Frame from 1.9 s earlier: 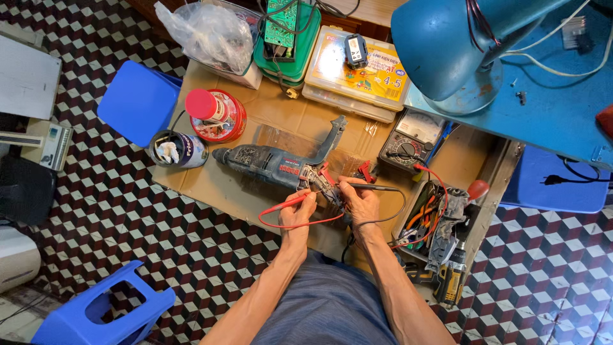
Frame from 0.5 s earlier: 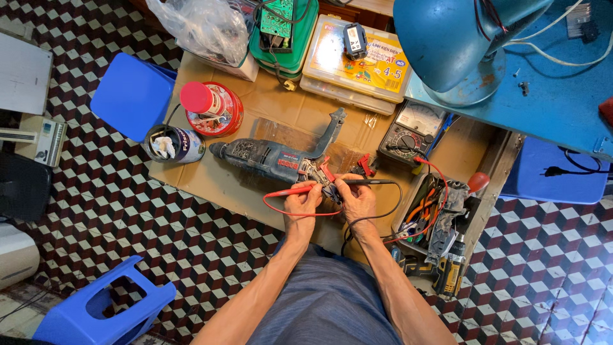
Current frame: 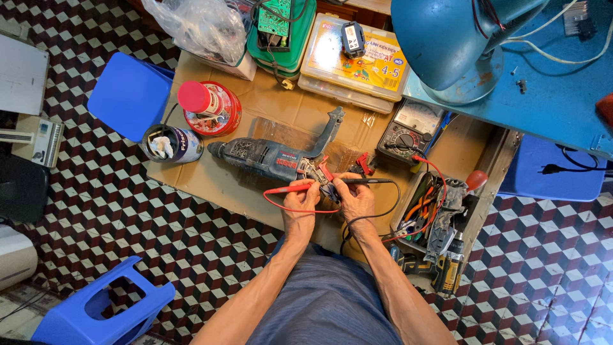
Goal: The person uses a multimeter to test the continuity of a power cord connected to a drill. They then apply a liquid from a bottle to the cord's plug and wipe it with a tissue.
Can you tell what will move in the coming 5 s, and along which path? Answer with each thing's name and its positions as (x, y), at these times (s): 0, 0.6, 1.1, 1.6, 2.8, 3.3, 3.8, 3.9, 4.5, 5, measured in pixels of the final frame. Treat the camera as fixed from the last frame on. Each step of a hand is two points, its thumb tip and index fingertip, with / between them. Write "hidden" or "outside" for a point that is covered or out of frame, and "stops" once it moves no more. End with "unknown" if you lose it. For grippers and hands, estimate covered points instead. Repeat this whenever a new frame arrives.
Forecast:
left hand: (316, 184)/(315, 183) (321, 186)/(319, 184) (308, 183)/(309, 181) (310, 183)/(311, 181) (305, 178)/(306, 175) stops

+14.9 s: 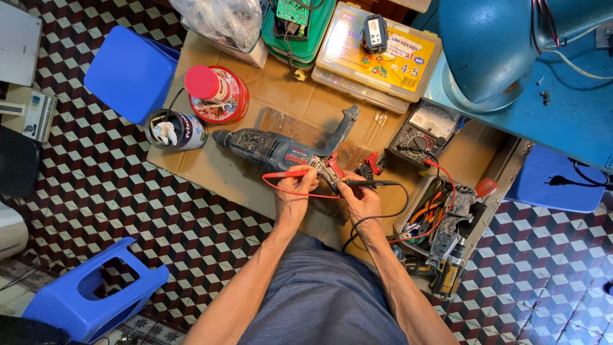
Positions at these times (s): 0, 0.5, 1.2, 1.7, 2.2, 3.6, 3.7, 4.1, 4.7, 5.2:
red multimeter probe: (289, 174) (289, 174) (289, 174) (289, 175) (291, 176) (288, 177) (289, 177) (288, 176) (289, 178) (301, 185)
left hand: (313, 171)/(313, 171) (313, 171)/(313, 171) (313, 171)/(312, 171) (313, 171)/(313, 171) (314, 173)/(314, 173) (313, 174)/(313, 174) (313, 174)/(313, 174) (313, 173)/(314, 174) (313, 175)/(313, 174) (327, 184)/(326, 184)

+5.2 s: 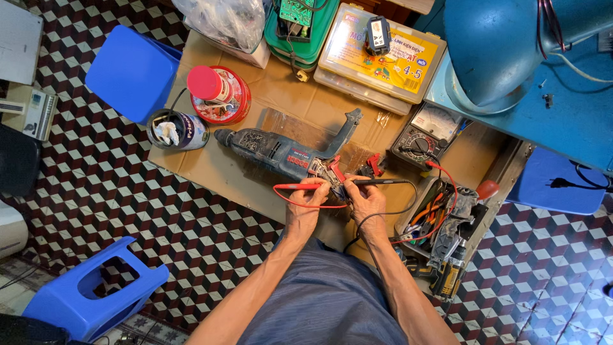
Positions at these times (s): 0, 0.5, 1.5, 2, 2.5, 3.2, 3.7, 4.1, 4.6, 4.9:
red multimeter probe: (301, 186) (303, 185) (302, 221) (351, 285) outside outside outside outside outside outside
black multimeter probe: (374, 181) (374, 181) (409, 223) (404, 326) outside outside outside outside outside hidden
left hand: (326, 185)/(326, 184) (327, 183)/(326, 182) (295, 219)/(305, 209) (337, 269)/(352, 263) outside outside outside outside outside outside
right hand: (348, 183)/(346, 182) (348, 182)/(346, 182) (386, 215)/(391, 205) (397, 291)/(398, 280) outside outside outside outside outside outside

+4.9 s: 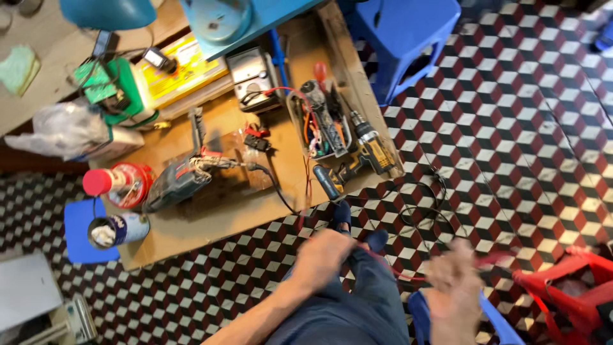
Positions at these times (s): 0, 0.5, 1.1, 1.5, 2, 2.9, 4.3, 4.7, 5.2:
red multimeter probe: (490, 259) (493, 260) (378, 252) (408, 258) (410, 250) (372, 220) (401, 209) (360, 234) (359, 213)
black multimeter probe: hidden hidden hidden (398, 274) (388, 275) (378, 231) (394, 231) (353, 264) (369, 218)
black drill power cord: (421, 213) (372, 214) (317, 248) (318, 255) (346, 267) (337, 243) (271, 243) (333, 238) (334, 239)
left hand: (345, 244)/(347, 242) (275, 206)/(274, 210) (272, 214)/(282, 220) (263, 208)/(259, 211) (334, 283)/(335, 276) (326, 257)/(327, 243) (188, 275)/(186, 274) (330, 214)/(341, 231) (338, 247)/(345, 251)
right hand: (462, 242)/(459, 261) (443, 231)/(438, 236) (382, 239)/(361, 234) (387, 254)/(380, 251) (391, 239)/(379, 234) (358, 222)/(345, 222) (382, 206)/(374, 207) (342, 252)/(331, 255) (345, 220)/(350, 240)

